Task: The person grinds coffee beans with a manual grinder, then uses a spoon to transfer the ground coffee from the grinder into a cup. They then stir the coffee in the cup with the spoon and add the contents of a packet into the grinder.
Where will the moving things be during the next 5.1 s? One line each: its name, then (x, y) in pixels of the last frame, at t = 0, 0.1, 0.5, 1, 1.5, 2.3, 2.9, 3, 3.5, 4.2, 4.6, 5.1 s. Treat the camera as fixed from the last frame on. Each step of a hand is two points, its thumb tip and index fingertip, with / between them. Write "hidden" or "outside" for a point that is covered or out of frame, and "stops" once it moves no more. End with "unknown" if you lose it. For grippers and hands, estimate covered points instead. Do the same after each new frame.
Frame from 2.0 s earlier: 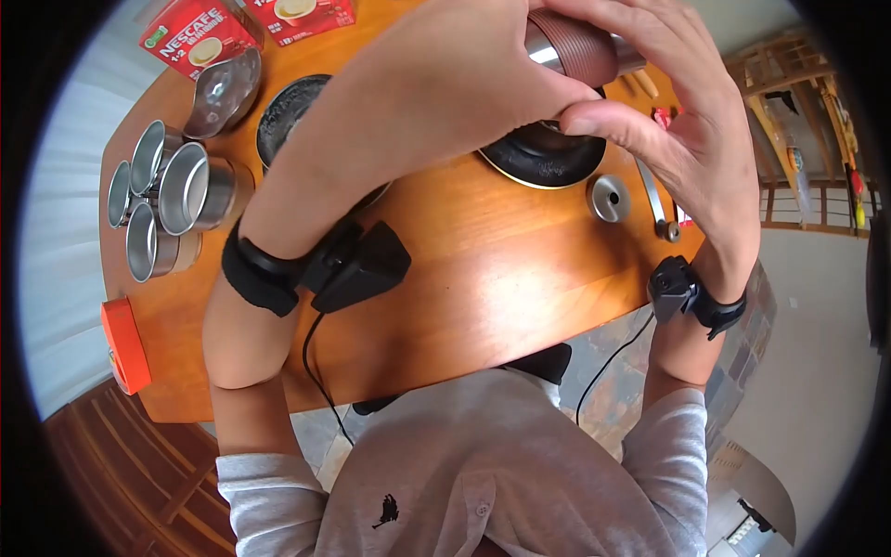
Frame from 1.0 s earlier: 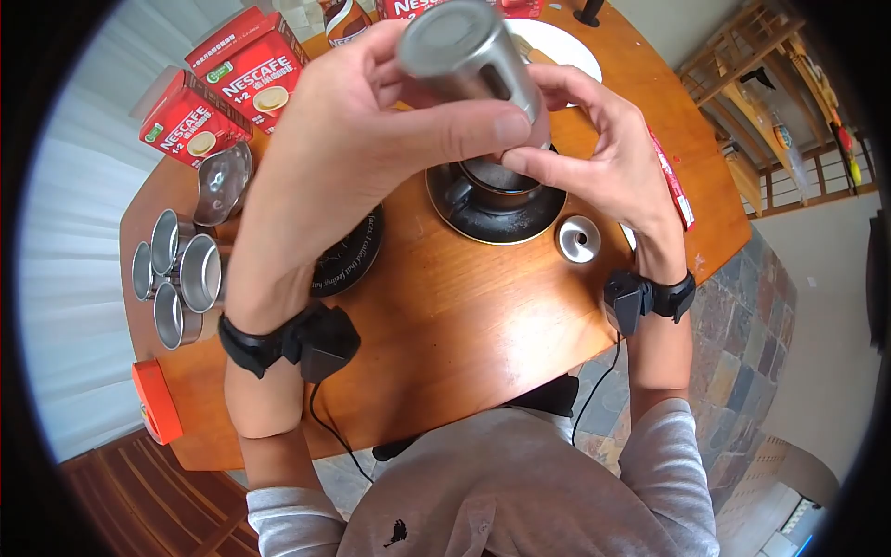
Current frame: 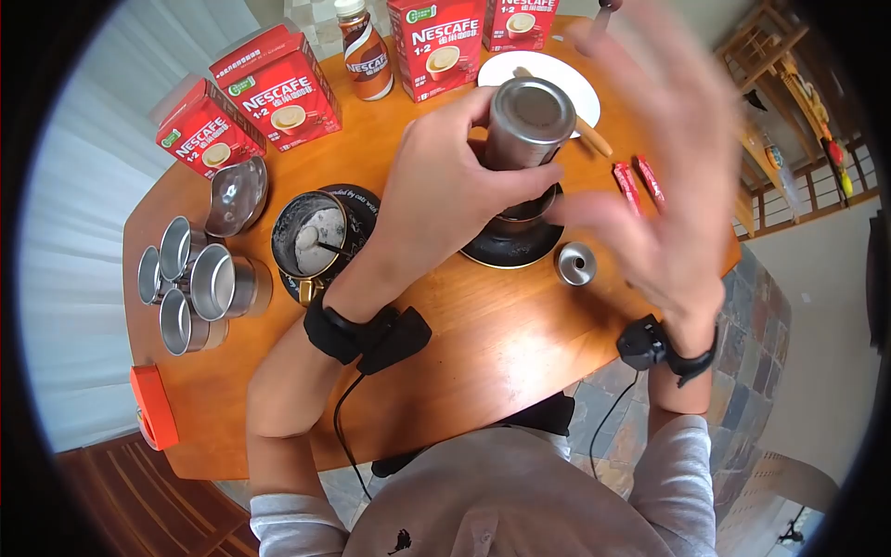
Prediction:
steel manual coffee grinder with brown grip: (526, 136) (530, 138) (526, 137) (525, 137) (529, 140) (515, 138) (495, 113) (489, 109) (506, 123) stops
left hand: (559, 174)/(534, 117) (557, 175)/(534, 119) (557, 178)/(532, 118) (559, 180)/(534, 118) (559, 179)/(535, 116) (561, 177)/(534, 114) (537, 125)/(507, 83) (533, 128)/(503, 82) (553, 144)/(525, 99) (544, 151)/(516, 99) (550, 153)/(521, 103) (553, 156)/(524, 104)
right hand: (556, 218)/(614, 40) (558, 218)/(625, 36) (522, 239)/(555, 59) (527, 239)/(577, 50) (522, 249)/(580, 58) (490, 262)/(516, 103) (541, 205)/(558, 195) (553, 215)/(566, 210) (566, 214)/(580, 213) (559, 208)/(577, 212) (548, 208)/(572, 215) (541, 215)/(552, 215)

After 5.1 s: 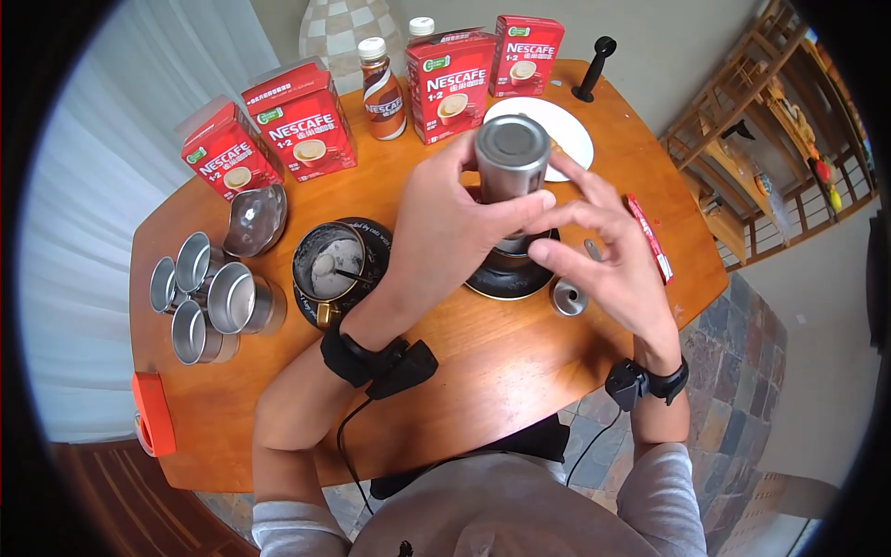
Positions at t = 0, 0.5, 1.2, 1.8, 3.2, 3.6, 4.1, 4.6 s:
steel manual coffee grinder with brown grip: (512, 175) (509, 174) (514, 176) (512, 174) (510, 173) (527, 182) (510, 179) (481, 222)
left hand: (549, 200)/(526, 154) (548, 198)/(525, 152) (548, 199)/(524, 154) (552, 198)/(529, 150) (542, 200)/(516, 147) (557, 215)/(527, 156) (550, 201)/(523, 152) (433, 161)/(476, 172)
right hand: (538, 250)/(548, 250) (543, 241)/(561, 249) (529, 253)/(543, 255) (549, 248)/(561, 252) (597, 195)/(609, 152) (521, 313)/(609, 109) (560, 265)/(628, 124) (491, 310)/(552, 184)

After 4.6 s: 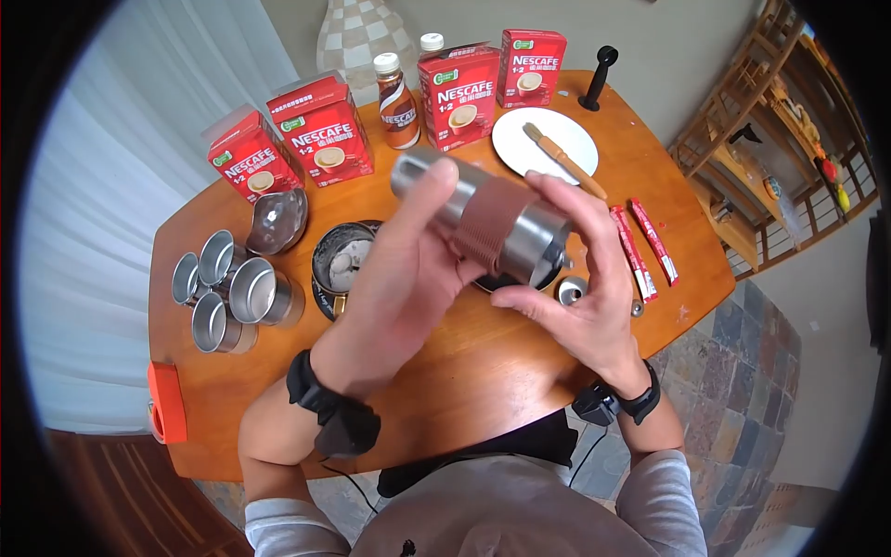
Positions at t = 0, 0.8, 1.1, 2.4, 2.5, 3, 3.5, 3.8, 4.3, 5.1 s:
steel manual coffee grinder with brown grip: (482, 216) (446, 325) (448, 324) (453, 348) (453, 349) (450, 351) (439, 345) (446, 322) (444, 333) (449, 327)
left hand: (438, 162)/(478, 173) (454, 361)/(423, 306) (469, 361)/(454, 305) (464, 362)/(458, 305) (464, 363)/(458, 306) (466, 363)/(458, 306) (463, 363)/(457, 308) (482, 341)/(468, 284) (471, 347)/(460, 291) (474, 342)/(459, 288)
right hand: (492, 298)/(542, 179) (429, 364)/(446, 284) (469, 351)/(493, 241) (561, 184)/(553, 175) (563, 183)/(555, 175) (568, 183)/(559, 175) (560, 189)/(557, 178) (557, 199)/(563, 179) (556, 218)/(568, 189) (555, 208)/(564, 184)

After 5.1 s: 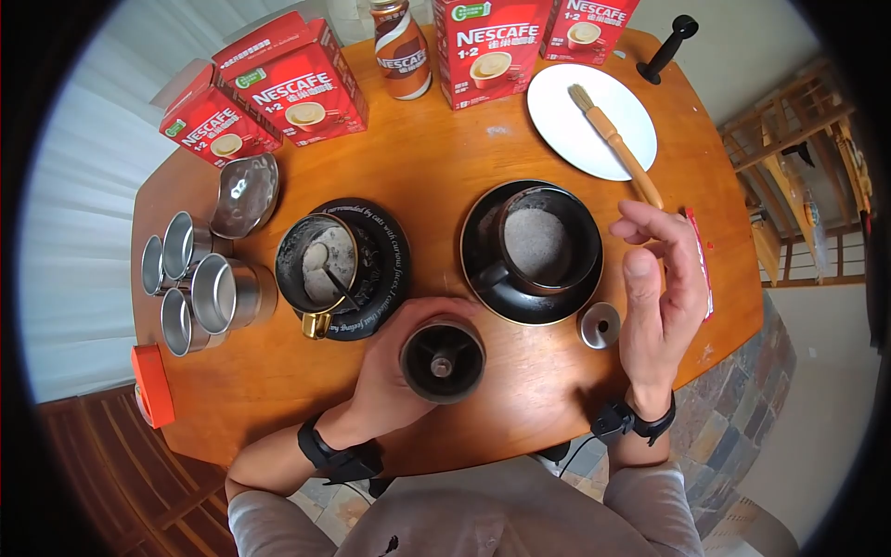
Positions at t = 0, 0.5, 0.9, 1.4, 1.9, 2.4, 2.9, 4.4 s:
steel manual coffee grinder with brown grip: (443, 356) (461, 344) (454, 346) (448, 367) (448, 358) (440, 313) (437, 338) (415, 167)
left hand: (471, 374)/(460, 311) (474, 373)/(462, 306) (472, 381)/(462, 304) (478, 380)/(461, 320) (475, 374)/(458, 312) (469, 353)/(438, 278) (476, 376)/(446, 305) (421, 304)/(394, 190)
right hand: (613, 251)/(628, 207) (626, 220)/(625, 200) (613, 224)/(617, 200) (620, 215)/(621, 198) (611, 214)/(613, 200) (609, 216)/(612, 200) (606, 219)/(612, 203) (657, 230)/(660, 207)

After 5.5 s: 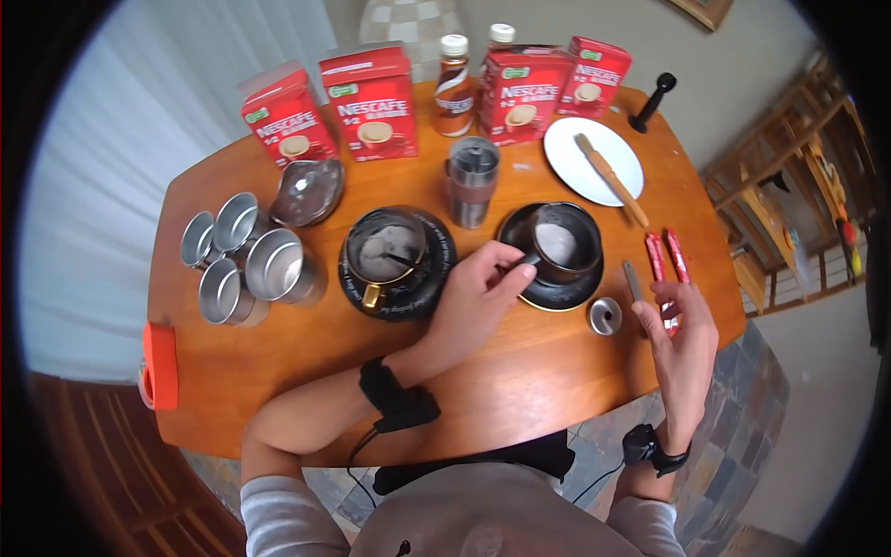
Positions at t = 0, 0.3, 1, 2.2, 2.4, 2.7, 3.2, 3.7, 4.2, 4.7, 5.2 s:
small black-handled spoon: (394, 258) (394, 258) (496, 195) (569, 222) (566, 220) (566, 223) (565, 228) (565, 233) (560, 232) (554, 232) (550, 232)
left hand: (528, 271)/(523, 266) (517, 288)/(514, 259) (531, 277)/(525, 267) (522, 284)/(523, 276) (520, 289)/(519, 274) (517, 293)/(518, 274) (514, 292)/(505, 256) (521, 283)/(504, 245) (511, 295)/(496, 273) (528, 294)/(505, 294) (529, 286)/(510, 290)
right hand: (637, 312)/(657, 295) (437, 294)/(437, 251) (538, 173)/(523, 173) (599, 225)/(599, 222) (595, 229)/(595, 227) (587, 230)/(585, 225) (602, 227)/(599, 228) (593, 224)/(595, 222) (594, 221)/(597, 220) (589, 229)/(587, 226) (580, 235)/(579, 230)

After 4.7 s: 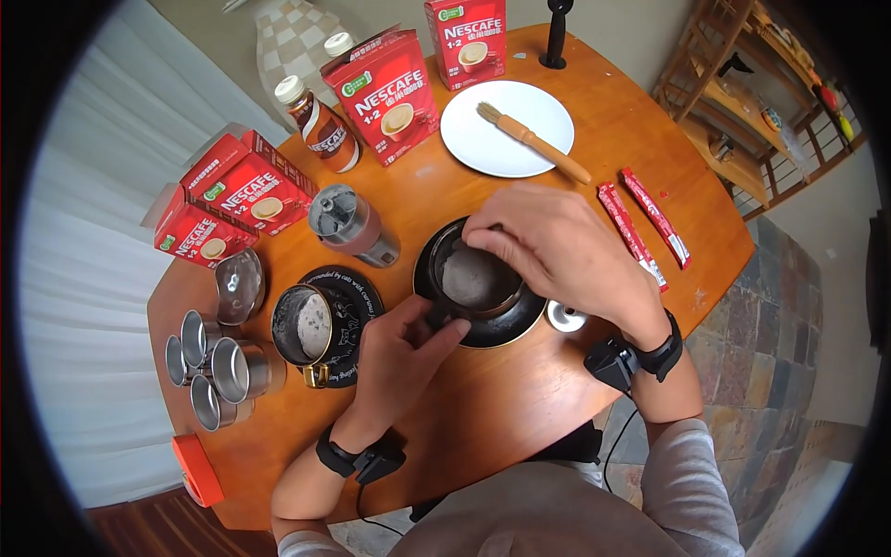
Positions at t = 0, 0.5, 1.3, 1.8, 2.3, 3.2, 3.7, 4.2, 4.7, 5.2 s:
small black-handled spoon: (461, 245) (454, 249) (464, 238) hidden hidden (488, 224) hidden hidden hidden hidden
left hand: (460, 321)/(438, 328) (454, 316)/(439, 324) (445, 316)/(448, 319) stops
right hand: (481, 241)/(484, 233) (472, 253)/(475, 243) (485, 245)/(488, 239) (478, 260)/(479, 252) (481, 274)/(477, 268) (471, 234)/(485, 235) (463, 258)/(471, 254) (483, 249)/(487, 242) (486, 255)/(494, 246) (479, 263)/(487, 251)

